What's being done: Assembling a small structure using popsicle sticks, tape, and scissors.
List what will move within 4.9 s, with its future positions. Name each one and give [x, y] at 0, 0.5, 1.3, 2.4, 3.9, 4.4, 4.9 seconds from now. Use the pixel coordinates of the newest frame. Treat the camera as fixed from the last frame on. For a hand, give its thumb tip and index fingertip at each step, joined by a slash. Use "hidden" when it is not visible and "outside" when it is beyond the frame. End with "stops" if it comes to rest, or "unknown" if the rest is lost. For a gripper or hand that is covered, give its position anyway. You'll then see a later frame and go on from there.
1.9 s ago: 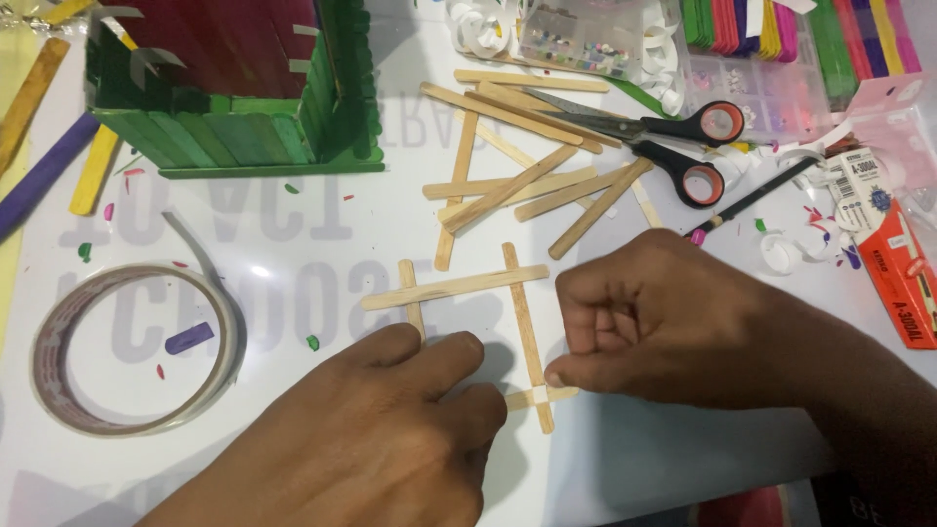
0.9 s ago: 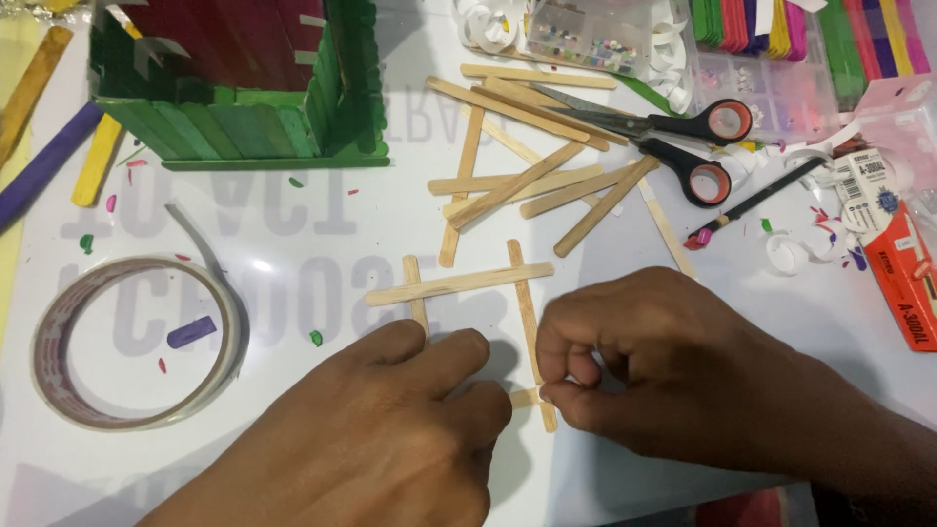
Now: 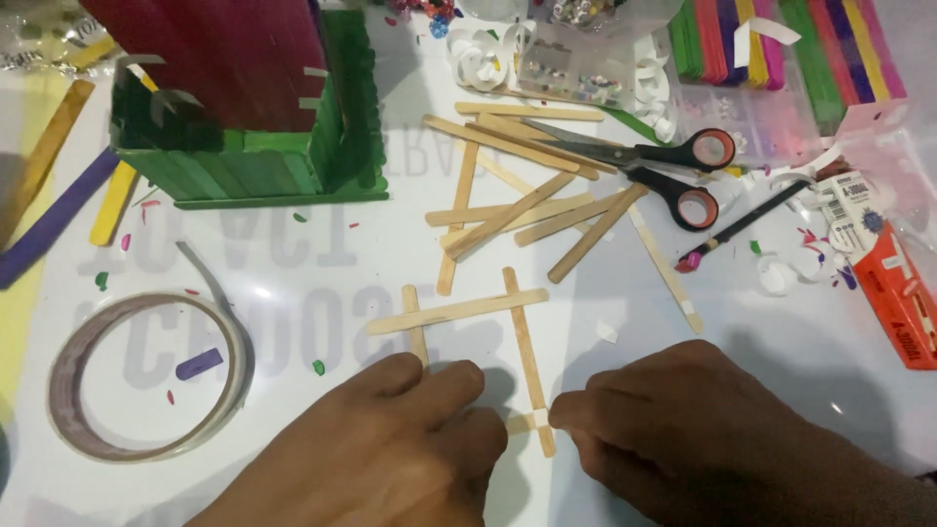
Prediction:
left hand: [494, 475]/[438, 497] [492, 477]/[427, 495] [488, 467]/[434, 479] [187, 78]/[202, 34] outside/[19, 336] unknown
right hand: [584, 439]/[582, 440] [610, 410]/[597, 414] [587, 425]/[587, 436] [869, 36]/[866, 94] unknown

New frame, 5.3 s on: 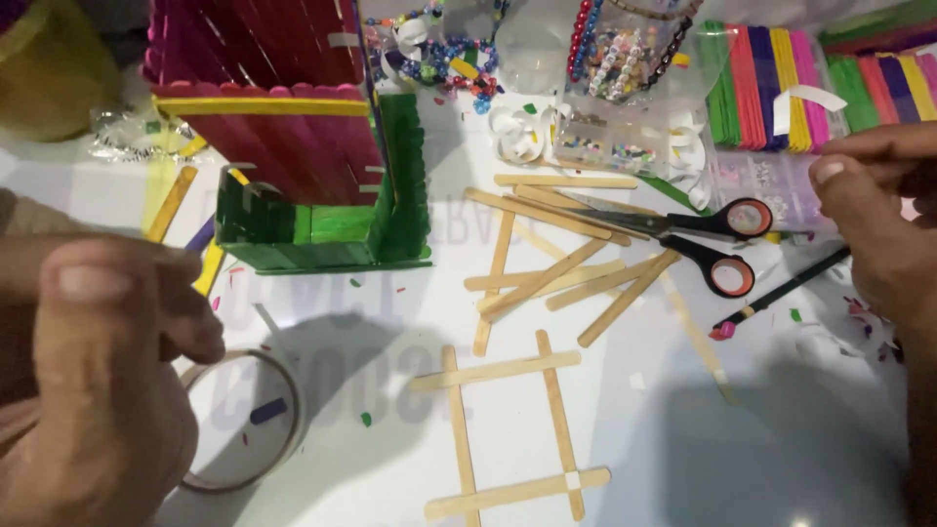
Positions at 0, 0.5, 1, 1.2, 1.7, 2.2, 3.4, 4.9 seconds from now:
left hand: [149, 293]/[166, 318] [221, 255]/[262, 295] [225, 255]/[273, 280] [245, 269]/[293, 315] [216, 272]/[294, 305] [267, 260]/[286, 292] [285, 257]/[265, 323] [252, 271]/[245, 280]
right hand: [826, 163]/[821, 156] [780, 164]/[789, 140] [764, 159]/[762, 140] [784, 150]/[782, 140] [776, 157]/[771, 140] [820, 127]/[824, 116] [798, 134]/[807, 133] [824, 118]/[833, 114]

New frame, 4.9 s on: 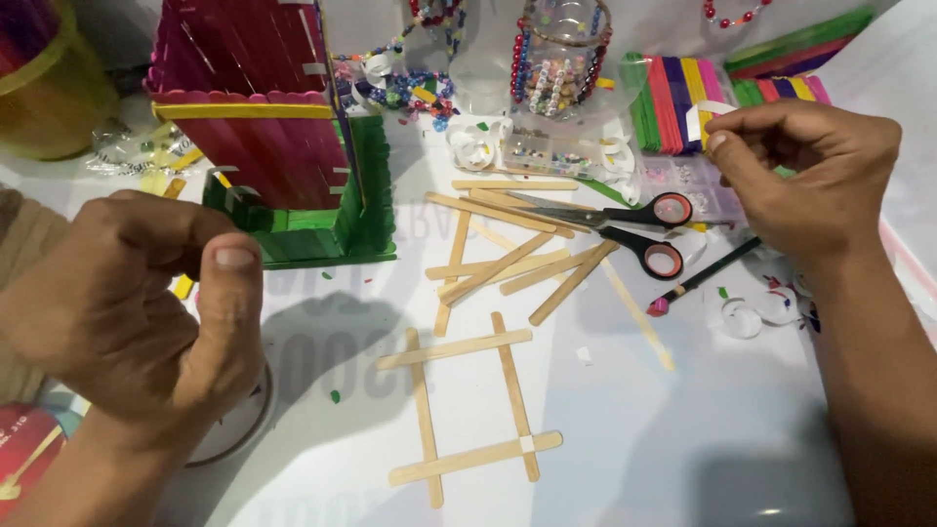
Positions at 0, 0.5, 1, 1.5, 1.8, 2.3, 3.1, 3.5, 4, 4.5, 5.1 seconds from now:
popsicle stick with tape bits: [638, 313] [638, 313] [638, 313] [638, 313] [638, 313] [653, 324] [646, 269] [661, 207] [689, 177] [663, 236] [598, 329]
plain popsicle stick: [571, 283] [571, 283] [571, 283] [571, 283] [571, 283] [571, 283] [608, 282] [629, 218] [625, 218] [605, 221] [605, 221]
plain popsicle stick: [545, 272] [545, 272] [545, 272] [545, 272] [545, 272] [545, 272] [602, 262] [622, 198] [630, 186] [598, 200] [598, 200]
left hand: [229, 230]/[224, 246] [219, 234]/[241, 282] [173, 237]/[221, 286] [190, 257]/[232, 289] [231, 240]/[237, 259] [224, 240]/[218, 253] [251, 258]/[239, 255] [282, 270]/[241, 275] [299, 276]/[273, 294] [308, 254]/[270, 292] [299, 265]/[261, 290]
right hand: [713, 124]/[719, 120] [722, 124]/[726, 121] [659, 248]/[664, 213] [627, 266]/[621, 263] [624, 263]/[642, 283] [617, 277]/[628, 286] [630, 235]/[627, 239] [658, 182]/[674, 165] [694, 144]/[715, 140] [671, 201]/[672, 195] [665, 206]/[658, 201]

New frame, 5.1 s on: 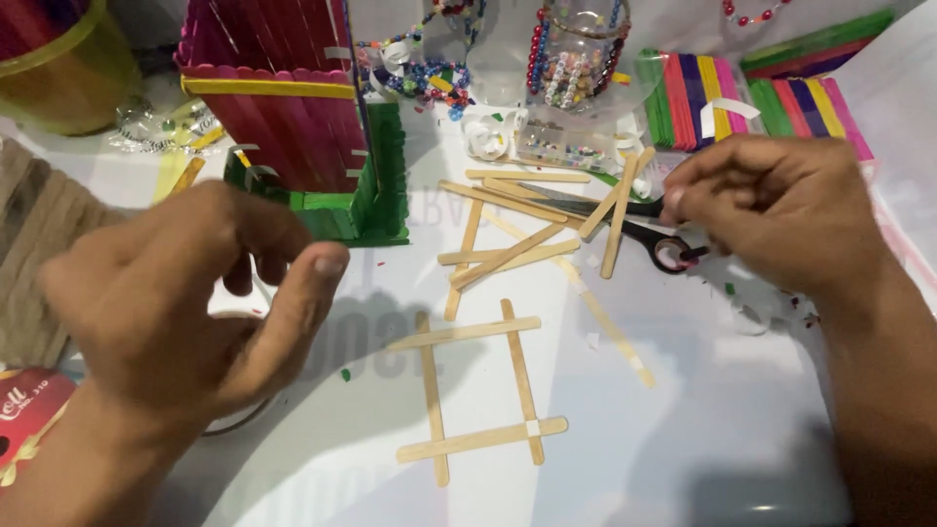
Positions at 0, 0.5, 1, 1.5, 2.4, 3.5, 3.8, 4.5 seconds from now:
roll of white tape: [234, 381] [234, 381] [234, 381] [230, 358] [402, 234] [396, 243] [404, 243] [415, 258]
black and red scissors: [615, 215] [615, 215] [615, 215] [615, 215] [615, 215] [622, 214] [628, 215] [720, 105]
left hand: [323, 237]/[285, 261] [498, 485]/[434, 487] [120, 405]/[148, 275] [320, 373]/[225, 344] [402, 254]/[397, 150] [406, 308]/[369, 170] [419, 311]/[384, 177] [436, 314]/[419, 206]
right hand: [680, 199]/[672, 194] [709, 137]/[716, 135] [736, 131]/[736, 126] [763, 117]/[764, 115] [739, 223]/[727, 209] [668, 252]/[656, 213] [671, 242]/[661, 216] [741, 181]/[755, 96]

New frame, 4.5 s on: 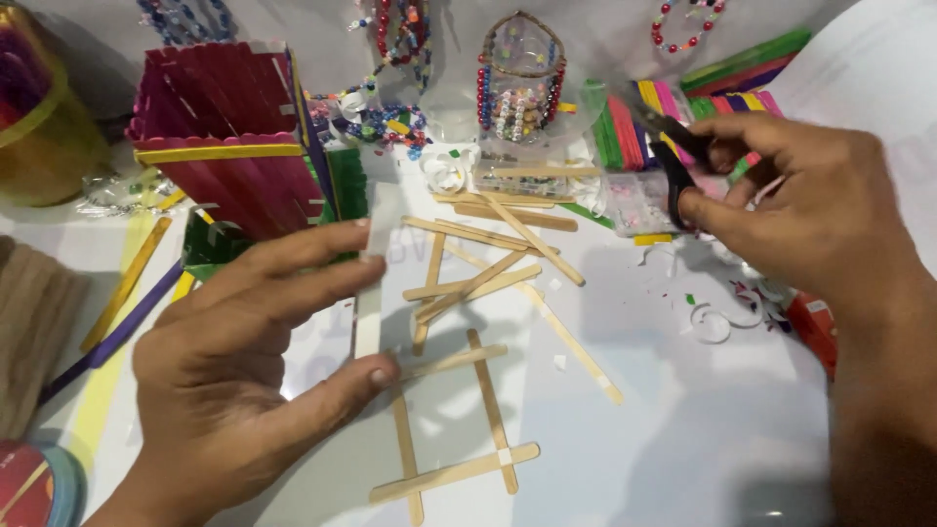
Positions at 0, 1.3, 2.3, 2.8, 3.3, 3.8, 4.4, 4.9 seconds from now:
roll of white tape: [367, 315] [370, 336] [372, 342] [369, 333] [379, 341] [376, 355] [375, 358] [376, 363]
black and red scissors: [662, 135] [711, 121] [693, 147] [667, 142] [576, 329] [565, 308] [561, 316] [559, 305]
left hand: [392, 368]/[367, 264] [410, 381]/[403, 286] [412, 390]/[405, 288] [407, 382]/[399, 281] [404, 395]/[400, 281] [411, 414]/[411, 295] [411, 414]/[416, 298] [413, 421]/[419, 303]
right hand: [691, 203]/[694, 124] [659, 203]/[643, 153] [619, 236]/[624, 175] [621, 242]/[614, 197] [661, 455]/[556, 334] [609, 433]/[561, 305] [591, 435]/[544, 320] [595, 416]/[558, 315]

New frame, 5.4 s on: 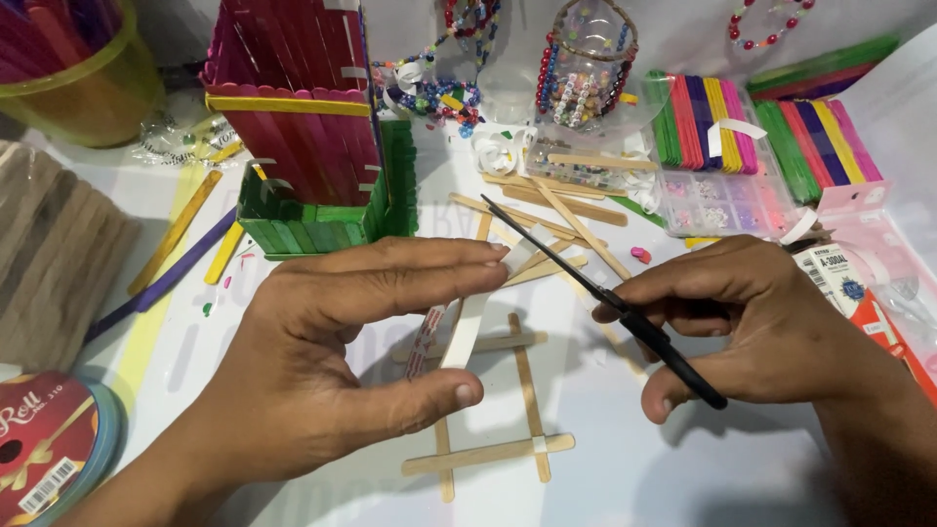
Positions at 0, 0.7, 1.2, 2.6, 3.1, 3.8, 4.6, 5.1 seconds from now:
roll of white tape: [449, 329] [448, 328] [446, 330] [218, 380] stops
black and red scissors: [611, 300] [609, 301] [617, 303] [569, 344] [599, 274] [658, 240] [642, 246] [650, 245]
small piece of white tape: hidden hidden hidden [465, 354] [447, 323] [423, 283] [478, 338] [551, 361]
left hand: [480, 390]/[497, 268] [482, 387]/[499, 271] [481, 390]/[497, 272] [460, 361]/[460, 336] [414, 292]/[418, 278] [406, 277]/[413, 300] [435, 304]/[478, 334] [464, 333]/[550, 369]
right hand: [642, 418]/[610, 305] [638, 412]/[609, 300] [642, 410]/[623, 312] [622, 339]/[602, 295] [653, 301]/[627, 286] [710, 277]/[720, 247] [672, 260]/[665, 229] [563, 375]/[558, 363]

